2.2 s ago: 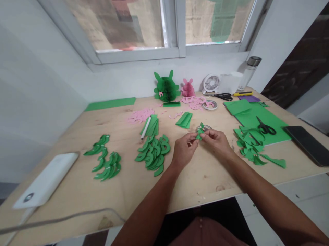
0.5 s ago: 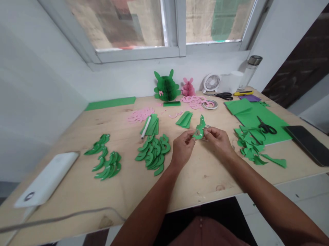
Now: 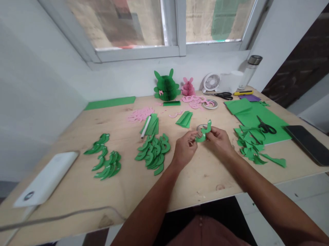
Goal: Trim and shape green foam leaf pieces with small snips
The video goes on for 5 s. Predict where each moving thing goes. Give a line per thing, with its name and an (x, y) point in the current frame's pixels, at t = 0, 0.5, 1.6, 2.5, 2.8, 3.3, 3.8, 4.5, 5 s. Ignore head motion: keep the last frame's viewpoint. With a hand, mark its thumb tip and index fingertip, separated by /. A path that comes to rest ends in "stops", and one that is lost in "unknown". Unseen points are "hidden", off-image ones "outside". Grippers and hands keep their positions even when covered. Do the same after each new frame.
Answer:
wavy green cutout with tape bits: (204, 132) (205, 132) (203, 131) (205, 138) (204, 137) (189, 129) (188, 131) (194, 132) (193, 130)
left hand: (195, 144)/(199, 133) (198, 139)/(198, 140) (197, 138)/(197, 142) (198, 141)/(199, 145) (196, 141)/(198, 143) (184, 134)/(186, 136) (179, 134)/(178, 128) (197, 143)/(193, 134) (191, 138)/(191, 137)
right hand: (204, 132)/(203, 135) (204, 132)/(205, 136) (202, 133)/(206, 139) (209, 127)/(207, 131) (211, 126)/(207, 134) (213, 128)/(208, 130) (211, 130)/(206, 132) (210, 130)/(206, 133) (209, 131)/(205, 135)

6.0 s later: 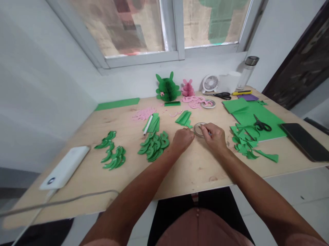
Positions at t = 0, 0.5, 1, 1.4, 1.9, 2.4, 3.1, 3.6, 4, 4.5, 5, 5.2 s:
wavy green cutout with tape bits: (189, 126) (190, 128) (170, 131) (120, 150) (116, 155) stops
wavy green cutout: hidden hidden hidden hidden hidden hidden (163, 139) (188, 149) stops
small blue-gray snips: (202, 128) (202, 128) (202, 128) (202, 128) (202, 128) (202, 128) (202, 128) (202, 128) (202, 128) (202, 128) (208, 129) (209, 128)
left hand: (190, 136)/(190, 137) (185, 130)/(187, 132) (162, 138)/(161, 140) (114, 163)/(113, 165) (103, 176)/(101, 175) (148, 159)/(149, 155) (166, 149)/(167, 147) (188, 158)/(188, 156) (185, 156)/(186, 157) stops
right hand: (203, 128)/(200, 132) (204, 128)/(201, 130) (204, 128)/(202, 131) (203, 128)/(201, 130) (202, 128)/(202, 132) (201, 129)/(201, 132) (201, 129)/(200, 134) (201, 129)/(199, 133) (222, 117)/(218, 118) (223, 137)/(221, 133) (210, 133)/(210, 130) (212, 132)/(211, 128)

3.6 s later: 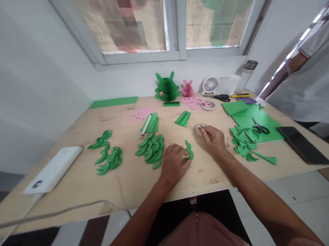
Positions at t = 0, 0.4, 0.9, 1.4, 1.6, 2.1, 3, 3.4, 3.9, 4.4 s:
small blue-gray snips: (202, 129) (202, 129) (202, 129) (208, 131) (208, 130) (211, 126) (212, 127) (213, 126) (217, 125) (229, 118)
thin white tape roll: (201, 131) (201, 131) (201, 131) (201, 131) (201, 131) (202, 130) (204, 130) (204, 132) (206, 129) (215, 120)
left hand: (188, 160)/(188, 158) (185, 158)/(186, 159) (185, 158)/(186, 160) (184, 157)/(186, 160) (185, 156)/(186, 158) (198, 139)/(200, 139) (205, 138)/(206, 140) (207, 139)/(209, 143) (222, 181)/(225, 182) unknown
right hand: (202, 131)/(199, 134) (223, 119)/(219, 119) (223, 139)/(221, 135) (210, 135)/(210, 131) (211, 134)/(210, 130) (214, 131)/(212, 126) (213, 128)/(211, 127) (212, 129)/(210, 130) (215, 128)/(212, 127) (227, 120)/(224, 120)

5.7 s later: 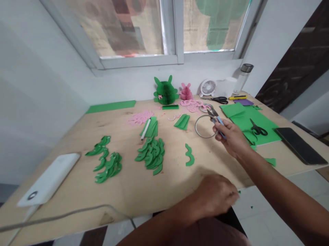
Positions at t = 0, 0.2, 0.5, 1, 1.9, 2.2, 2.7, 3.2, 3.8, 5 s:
small blue-gray snips: (216, 120) (206, 118) (197, 115) (199, 115) (190, 121) (189, 124) (189, 127) (198, 124) (197, 125) (192, 120)
thin white tape roll: (206, 126) (197, 125) (188, 122) (189, 122) (181, 119) (179, 118) (179, 118) (184, 120) stops
left hand: (232, 189)/(233, 188) (200, 144)/(200, 146) (193, 132)/(197, 128) (193, 131)/(193, 131) (184, 126)/(184, 127) (182, 125)/(182, 126) (181, 125)/(182, 125) (187, 130)/(188, 129) (185, 131)/(187, 125) (185, 127)/(186, 125)
right hand: (214, 123)/(214, 124) (204, 121)/(204, 123) (195, 116)/(195, 119) (197, 120)/(196, 117) (194, 124)/(189, 124) (191, 128)/(188, 123) (190, 131)/(185, 125) (192, 126)/(192, 124) (192, 127)/(193, 129) (193, 124)/(192, 128)

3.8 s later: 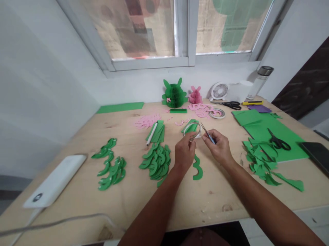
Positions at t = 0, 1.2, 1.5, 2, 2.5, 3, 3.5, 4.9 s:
small blue-gray snips: (208, 135) (204, 130) (202, 134) (200, 136) (199, 136) (199, 136) (199, 136) (202, 137)
right hand: (203, 138)/(204, 139) (205, 134)/(202, 138) (203, 136)/(199, 140) (201, 137)/(199, 144) (201, 138)/(198, 144) (200, 138)/(199, 145) (200, 138)/(199, 144) (199, 140)/(197, 140)

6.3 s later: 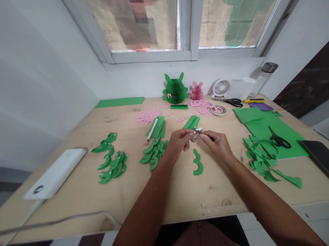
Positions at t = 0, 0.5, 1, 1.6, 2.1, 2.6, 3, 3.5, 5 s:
small blue-gray snips: (203, 133) (203, 133) (206, 131) (215, 124) (217, 123) (210, 129) (202, 134) (199, 137) (206, 134)
thin white tape roll: (196, 133) (196, 133) (196, 133) (201, 131) (206, 135) stops
left hand: (195, 134)/(196, 134) (195, 133)/(196, 134) (197, 135)/(198, 134) (202, 140)/(205, 130) (209, 143)/(212, 129) (198, 137)/(199, 135) (188, 134)/(188, 134) (191, 135)/(191, 135) (193, 139)/(192, 141)
right hand: (201, 136)/(197, 136) (201, 136)/(198, 135) (204, 134)/(202, 133) (214, 126)/(211, 128) (216, 126)/(213, 127) (207, 132)/(206, 131) (200, 137)/(202, 132) (198, 139)/(198, 134) (206, 137)/(206, 133)

